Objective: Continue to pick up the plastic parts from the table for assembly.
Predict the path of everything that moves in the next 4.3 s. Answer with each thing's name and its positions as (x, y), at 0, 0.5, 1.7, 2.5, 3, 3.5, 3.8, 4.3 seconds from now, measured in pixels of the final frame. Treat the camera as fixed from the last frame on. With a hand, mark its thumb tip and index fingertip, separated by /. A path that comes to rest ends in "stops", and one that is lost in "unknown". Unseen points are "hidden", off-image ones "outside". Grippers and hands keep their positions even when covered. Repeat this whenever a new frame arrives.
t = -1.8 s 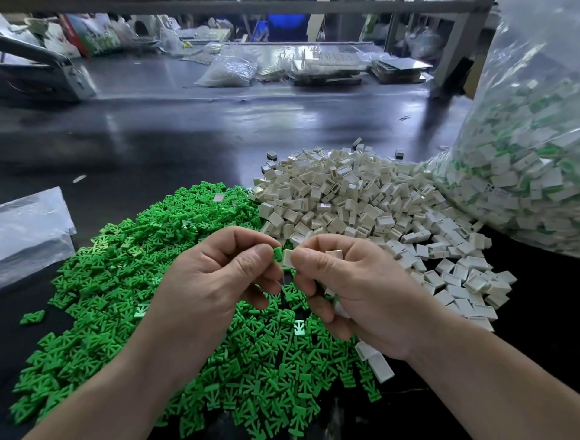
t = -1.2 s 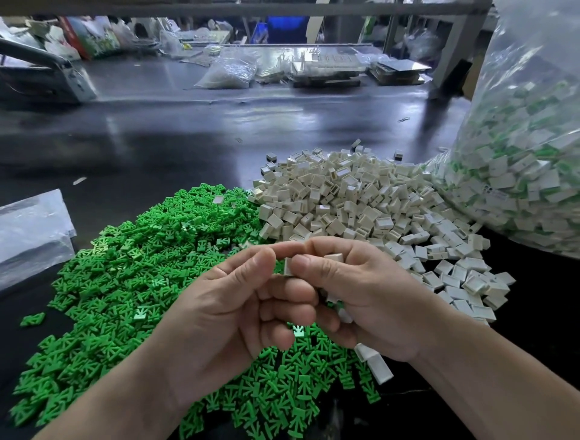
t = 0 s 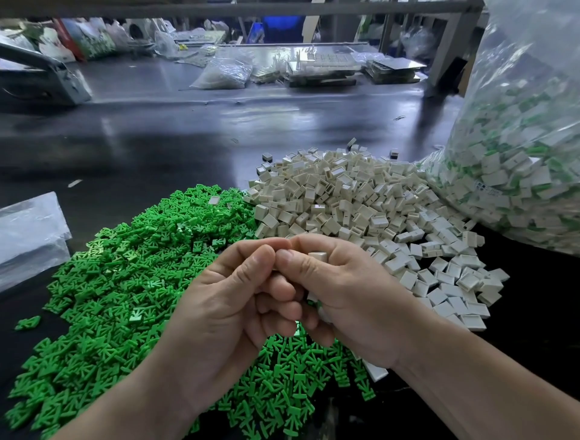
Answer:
handful of assembled white and green parts: (317, 304) (321, 292) (349, 276) (338, 278) (335, 286) (330, 304) (327, 305) hidden
white plastic housing: hidden hidden (281, 265) (307, 237) (298, 246) (285, 260) stops
left hand: (270, 253)/(291, 247) (288, 267)/(288, 253) (283, 269)/(287, 249) (293, 377)/(266, 290) (265, 285)/(265, 288) (255, 255)/(265, 262) (253, 258)/(262, 255) (257, 259)/(268, 259)
right hand: (272, 255)/(262, 269) (287, 256)/(286, 266) (318, 257)/(307, 234) (303, 242)/(305, 245) (294, 252)/(297, 253) (280, 262)/(286, 277) (277, 264)/(283, 278) (276, 262)/(280, 277)

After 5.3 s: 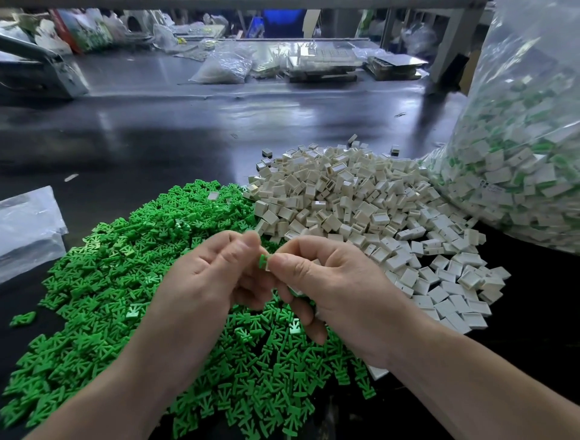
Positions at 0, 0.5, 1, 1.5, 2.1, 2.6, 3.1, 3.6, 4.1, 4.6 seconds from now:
handful of assembled white and green parts: hidden hidden (315, 306) (330, 296) (374, 232) (353, 260) (321, 305) (361, 255) (352, 267) (337, 292)
white plastic housing: (270, 263) (272, 262) (274, 260) (289, 262) hidden hidden hidden hidden hidden hidden
green plastic clip: (263, 261) (264, 261) (266, 260) (280, 257) hidden hidden hidden hidden hidden hidden
white plastic housing: hidden hidden hidden hidden hidden hidden hidden (339, 228) (322, 238) hidden
right hand: (267, 262)/(272, 285) (224, 313)/(233, 337) (267, 263)/(274, 281) (283, 258)/(291, 273) (352, 202)/(343, 194) (319, 233)/(317, 226) (276, 256)/(273, 279) (328, 209)/(338, 225) (315, 236)/(311, 233) (289, 265)/(286, 251)

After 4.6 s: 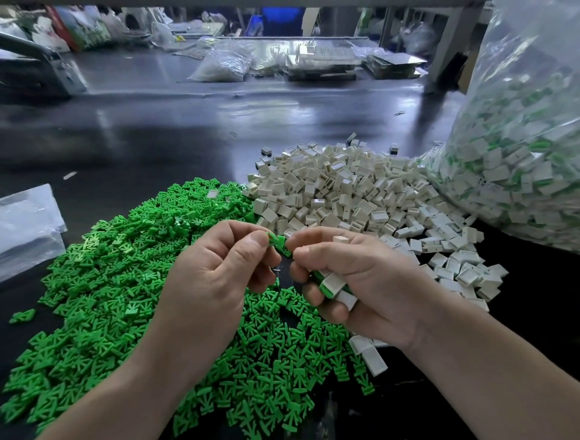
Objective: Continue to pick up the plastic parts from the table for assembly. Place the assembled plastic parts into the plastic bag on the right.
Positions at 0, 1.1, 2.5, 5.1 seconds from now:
handful of assembled white and green parts: (335, 289) (320, 300) (272, 359) hidden
left hand: (265, 237)/(275, 245) (269, 248)/(279, 264) (240, 218)/(302, 277) unknown
right hand: (288, 262)/(285, 248) (279, 257)/(280, 269) (228, 304)/(236, 344) unknown

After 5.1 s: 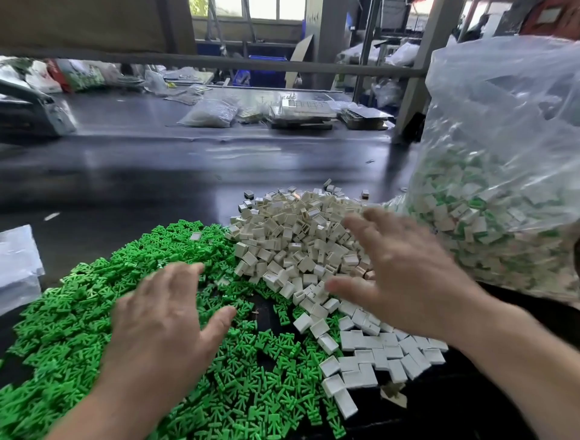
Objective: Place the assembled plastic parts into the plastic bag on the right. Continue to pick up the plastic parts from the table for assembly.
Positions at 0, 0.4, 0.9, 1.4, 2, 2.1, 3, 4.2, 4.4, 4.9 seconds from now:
white plastic housing: hidden hidden hidden hidden hidden hidden (277, 281) (258, 294) (259, 293) (259, 306)
green plastic clip: hidden hidden hidden hidden hidden hidden hidden (246, 289) (248, 293) (254, 306)

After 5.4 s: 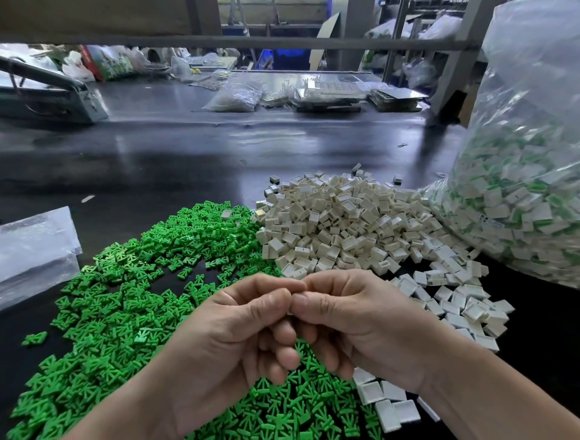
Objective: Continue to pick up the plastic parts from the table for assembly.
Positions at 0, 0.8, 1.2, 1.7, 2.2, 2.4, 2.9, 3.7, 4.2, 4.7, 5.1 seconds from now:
white plastic housing: hidden hidden hidden hidden hidden (291, 297) (294, 289) (299, 273) (295, 278) (289, 278) (287, 282)
green plastic clip: hidden hidden hidden hidden hidden hidden (286, 287) (272, 276) (262, 268) (278, 277) (278, 278)
left hand: (298, 313)/(307, 289) (290, 296)/(297, 285) (277, 281)/(287, 276) (288, 308)/(274, 278) (290, 297)/(286, 278) (287, 298)/(284, 286) (285, 293)/(283, 283) (271, 275)/(277, 256) (261, 281)/(262, 272) (271, 278)/(275, 274) (278, 280)/(279, 283)
right hand: (287, 303)/(287, 323) (282, 291)/(274, 319) (289, 278)/(290, 303) (283, 296)/(287, 261) (282, 285)/(286, 282) (281, 294)/(284, 290) (281, 296)/(275, 271) (296, 278)/(297, 286) (297, 273)/(300, 292) (296, 276)/(290, 285) (296, 278)/(289, 296)

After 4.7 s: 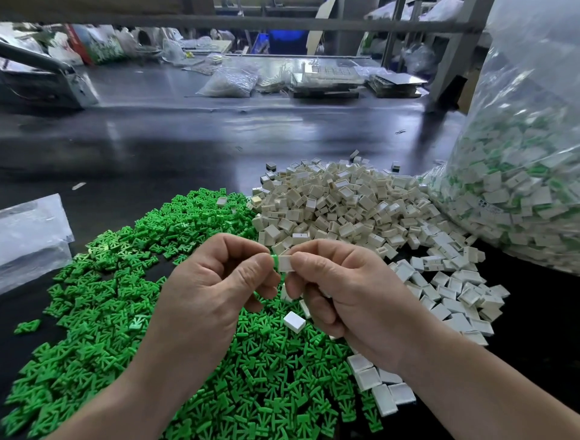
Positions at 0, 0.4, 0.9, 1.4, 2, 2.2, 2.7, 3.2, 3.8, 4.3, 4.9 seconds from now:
white plastic housing: (285, 263) (284, 267) (287, 262) (285, 264) (281, 273) (281, 271) (281, 269) (281, 267) (344, 266) hidden hidden
green plastic clip: (275, 262) (274, 263) (274, 263) (273, 266) (273, 270) (272, 272) hidden hidden (354, 262) hidden hidden
white plastic housing: hidden hidden hidden hidden hidden hidden hidden hidden (288, 290) (287, 266) (268, 255)
left hand: (268, 263)/(271, 259) (274, 264)/(275, 268) (269, 256)/(287, 244) (267, 265)/(287, 249) (281, 275)/(299, 254) (278, 270)/(298, 253) (291, 280)/(297, 261) (265, 264)/(287, 256) (293, 299)/(288, 285) (295, 269)/(289, 266) (273, 263)/(274, 257)
right hand: (293, 261)/(286, 270) (293, 263)/(286, 281) (290, 254)/(290, 280) (292, 261)/(287, 283) (286, 266)/(281, 288) (283, 263)/(279, 286) (285, 267)/(274, 287) (288, 261)/(288, 287) (317, 241)/(323, 247) (305, 296)/(288, 270) (290, 281)/(277, 271)

